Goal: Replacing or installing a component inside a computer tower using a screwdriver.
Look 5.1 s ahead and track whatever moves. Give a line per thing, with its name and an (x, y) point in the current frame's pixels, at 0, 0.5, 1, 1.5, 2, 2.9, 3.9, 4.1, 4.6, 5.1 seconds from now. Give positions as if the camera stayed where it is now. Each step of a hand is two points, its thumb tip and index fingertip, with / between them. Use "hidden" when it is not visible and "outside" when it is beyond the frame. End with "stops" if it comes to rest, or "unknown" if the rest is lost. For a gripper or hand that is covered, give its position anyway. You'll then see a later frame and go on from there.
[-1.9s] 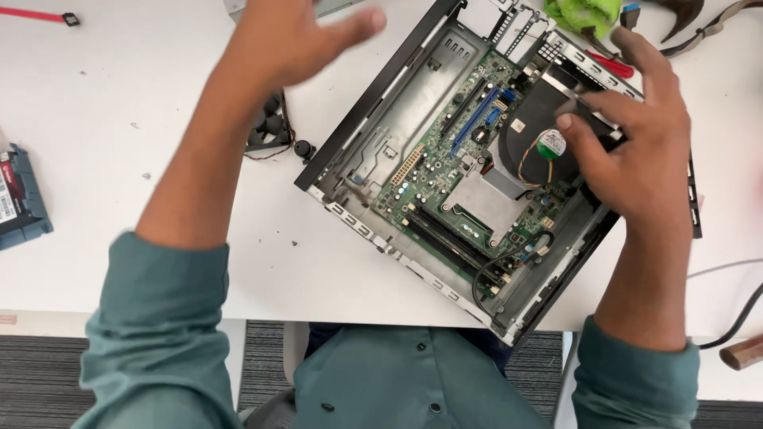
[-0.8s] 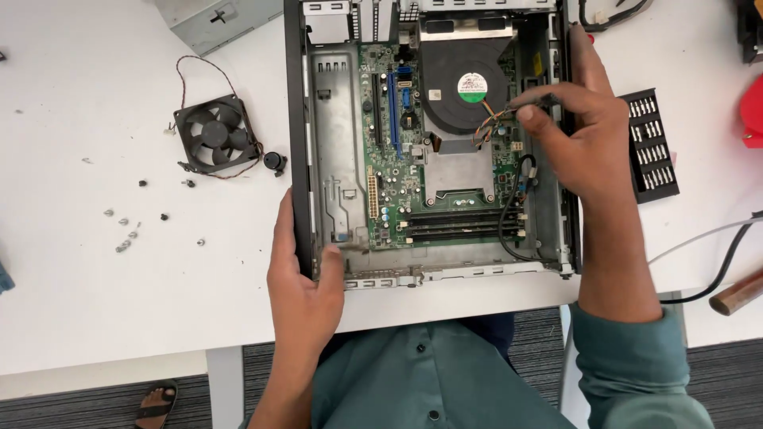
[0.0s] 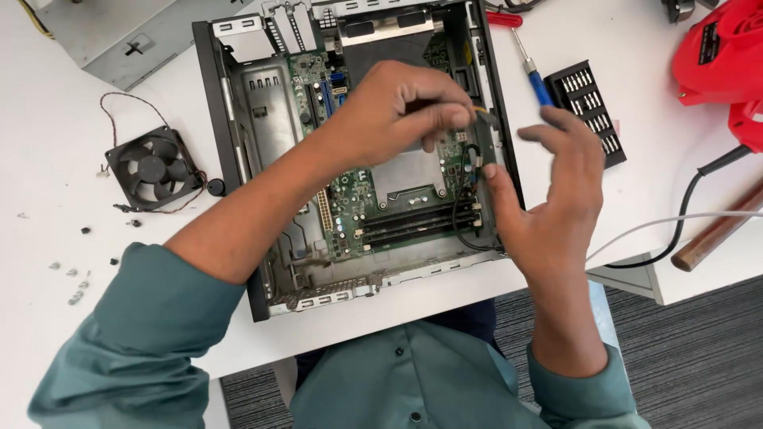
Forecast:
multicolored CPU fan cable: (480, 112) (452, 90) (461, 131) (464, 148) hidden hidden (481, 163) (487, 173) (421, 104) (424, 105)
left hand: (468, 125)/(473, 118) (442, 91)/(451, 90) (445, 123)/(458, 120) (453, 149)/(464, 138) (438, 139)/(443, 132) (444, 149)/(449, 148) (475, 175)/(485, 155) (478, 181)/(485, 167) (450, 180)/(460, 179) (459, 178)/(464, 179)
right hand: (493, 170)/(523, 141) (463, 209)/(487, 193) (472, 246)/(494, 221) (463, 252)/(476, 241) (442, 239)/(446, 240) (470, 224)/(491, 172) (481, 229)/(527, 173) stops

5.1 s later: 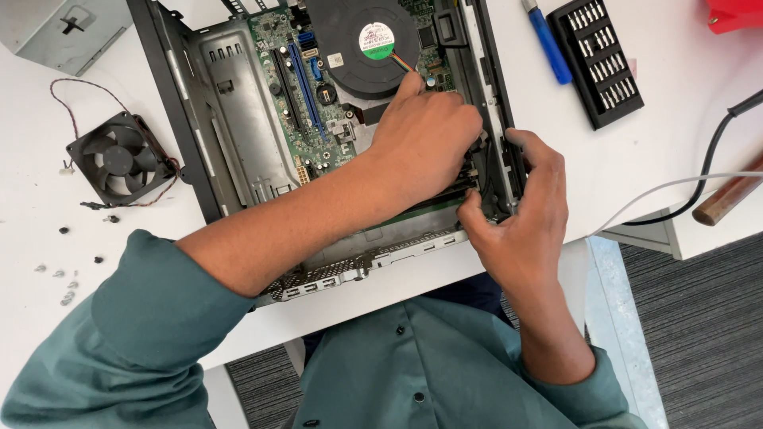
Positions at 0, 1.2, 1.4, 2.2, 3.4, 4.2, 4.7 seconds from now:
multicolored CPU fan cable: (403, 63) (403, 64) (404, 68) (405, 67) (403, 113) (403, 113) (414, 91)
left hand: (449, 144)/(454, 144) (447, 156)/(464, 149) (455, 154)/(460, 156) (460, 163)/(450, 159) (388, 88)/(394, 39) (361, 88)/(349, 47) (368, 106)/(358, 53)
right hand: (473, 194)/(516, 134) (472, 196)/(513, 136) (470, 198)/(512, 138) (475, 201)/(513, 140) (459, 179)/(487, 129) (474, 129)/(484, 120) (429, 89)/(434, 74)

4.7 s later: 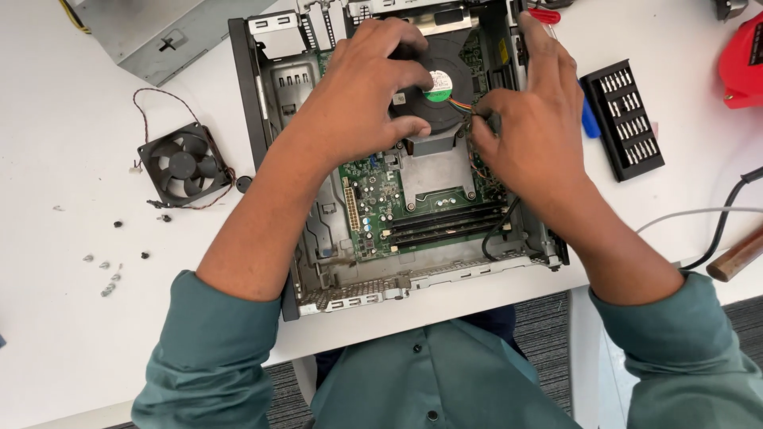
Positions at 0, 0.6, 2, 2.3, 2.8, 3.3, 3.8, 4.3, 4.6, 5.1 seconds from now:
multicolored CPU fan cable: (469, 129) (467, 134) (466, 133) (466, 131) (464, 131) (461, 132) (466, 133) (464, 134) (469, 148) (466, 122)
left hand: (424, 136)/(424, 89) (443, 145)/(451, 114) (438, 141)/(461, 110) (436, 138)/(459, 109) (440, 141)/(459, 111) (446, 132)/(454, 104) (453, 126)/(455, 116) (454, 127)/(459, 118) (447, 130)/(457, 121) (441, 99)/(451, 88)
right hand: (477, 128)/(484, 115) (473, 138)/(478, 122) (470, 133)/(473, 114) (469, 129)/(473, 110) (469, 131)/(474, 113) (467, 131)/(470, 113) (471, 128)/(464, 111) (471, 125)/(468, 113) (476, 127)/(472, 115) (469, 136)/(473, 120)

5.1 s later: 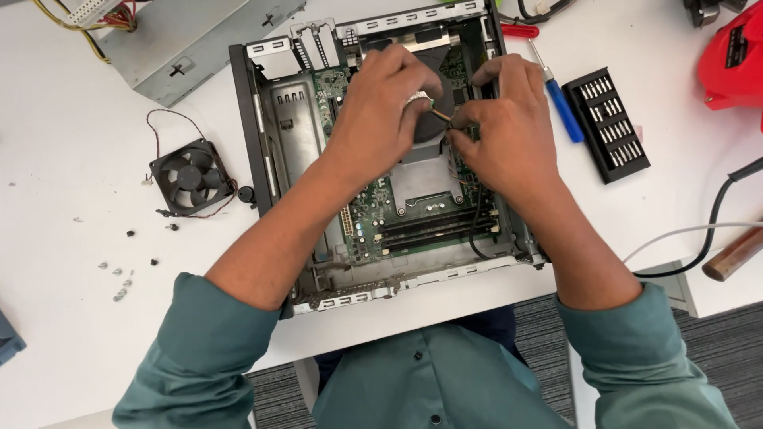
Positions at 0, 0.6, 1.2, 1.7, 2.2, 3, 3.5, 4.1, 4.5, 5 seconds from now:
multicolored CPU fan cable: (449, 129) (446, 135) (446, 148) (445, 144) (445, 143) (441, 147) (444, 150) (442, 150) (448, 153) (452, 155)
red-handled screwdriver: (517, 30) (517, 30) (517, 30) (517, 30) (517, 30) (517, 30) (512, 35) (628, 23) (493, 65) (444, 52)
left hand: (426, 109)/(434, 98) (433, 124)/(436, 115) (434, 144)/(437, 120) (436, 136)/(431, 125) (439, 137)/(432, 123) (437, 134)/(434, 118) (437, 134)/(434, 116) (437, 143)/(433, 108) (434, 154)/(432, 98) (431, 149)/(440, 113)
right hand: (455, 143)/(457, 127) (453, 135)/(455, 123) (455, 137)/(454, 126) (456, 136)/(453, 131) (459, 137)/(459, 124) (556, 100)/(568, 92) (527, 59)/(531, 39) (678, 9)/(664, 0) (558, 33)/(539, 11) (467, 11)/(440, 22)

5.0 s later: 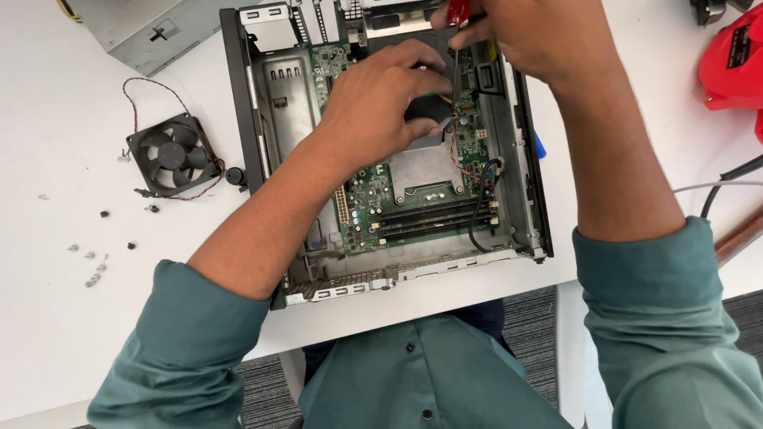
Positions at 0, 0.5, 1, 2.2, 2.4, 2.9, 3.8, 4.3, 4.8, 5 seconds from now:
open computer tower case: (386, 133) (386, 133) (386, 133) (386, 133) (386, 133) (386, 133) (393, 138) (394, 148) stops
multicolored CPU fan cable: (454, 138) (450, 134) (451, 141) (455, 136) (455, 139) (456, 137) (412, 141) stops
red-handled screwdriver: (458, 21) (484, 109) (560, 86) (565, 90) (567, 94) (576, 94) (590, 86) hidden hidden hidden
left hand: (432, 132)/(443, 93) (431, 124)/(450, 99) (448, 121)/(451, 115) (343, 64)/(331, 7) (443, 124)/(462, 87) (444, 125)/(456, 106) (308, 213)/(249, 168) (275, 227)/(235, 189) (282, 227)/(233, 188) (282, 226)/(232, 187)
right hand: outside (505, 108)/(520, 81) (593, 85)/(618, 68) (591, 79)/(612, 68) (588, 81)/(607, 70) (585, 87)/(598, 74) (605, 86)/(624, 99) (546, 127)/(562, 119) (352, 168)/(327, 131) (347, 175)/(327, 149)

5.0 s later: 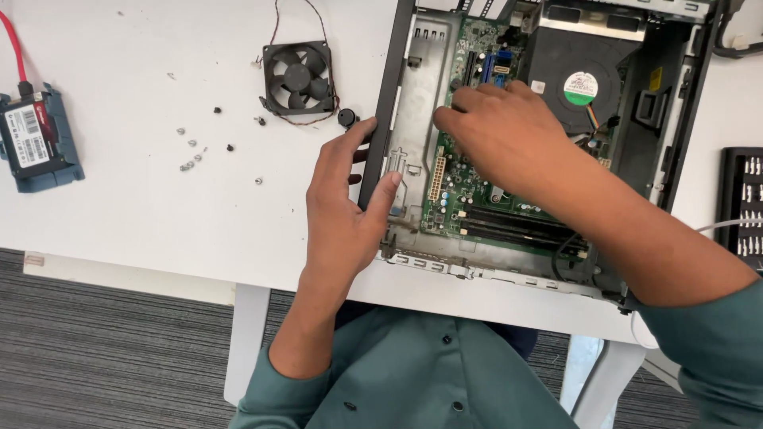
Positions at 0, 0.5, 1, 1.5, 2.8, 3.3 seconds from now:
black square case fan: (298, 77) (298, 77) (298, 77) (298, 77) (317, 80) (244, 31)
left hand: (397, 178)/(371, 124) (398, 174)/(367, 122) (392, 176)/(362, 128) (383, 176)/(362, 147) (350, 106)/(278, 40) (259, 80)/(218, 19)
right hand: (461, 156)/(454, 124) (467, 152)/(456, 133) (475, 145)/(461, 136) (470, 145)/(457, 133) unknown

